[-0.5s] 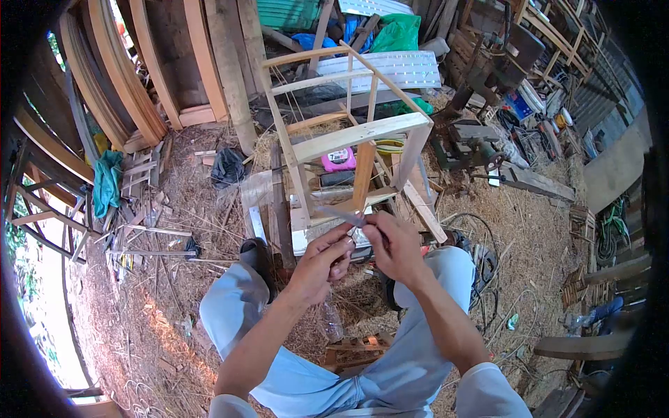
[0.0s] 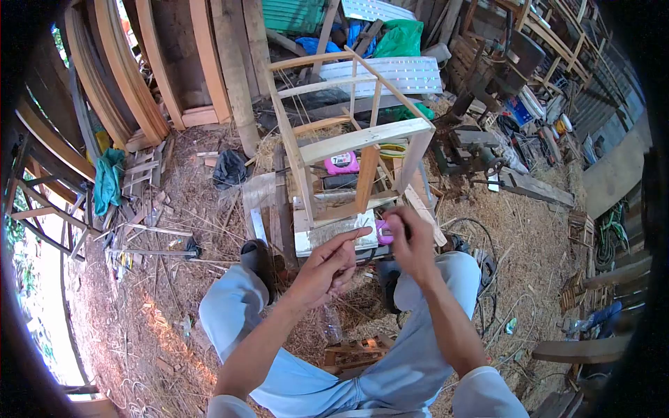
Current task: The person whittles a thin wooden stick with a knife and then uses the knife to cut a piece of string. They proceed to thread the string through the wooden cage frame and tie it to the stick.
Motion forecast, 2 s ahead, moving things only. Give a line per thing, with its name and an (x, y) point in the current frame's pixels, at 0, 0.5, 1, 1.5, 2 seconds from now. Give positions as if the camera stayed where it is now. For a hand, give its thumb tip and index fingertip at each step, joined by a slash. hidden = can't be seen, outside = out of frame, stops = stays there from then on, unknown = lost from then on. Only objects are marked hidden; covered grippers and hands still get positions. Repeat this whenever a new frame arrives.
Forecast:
metal knife: (355, 233) (361, 246) (425, 184) (360, 244) (392, 226)
thin wooden stick: (350, 247) (359, 256) (375, 266) (363, 251) (365, 248)
left hand: (352, 248)/(363, 229) (370, 252)/(374, 227) (382, 270)/(391, 245) (372, 249)/(375, 222) (374, 256)/(379, 229)
right hand: (388, 217)/(390, 213) (374, 235)/(380, 230) (429, 200)/(427, 203) (373, 233)/(378, 229) (395, 223)/(400, 221)

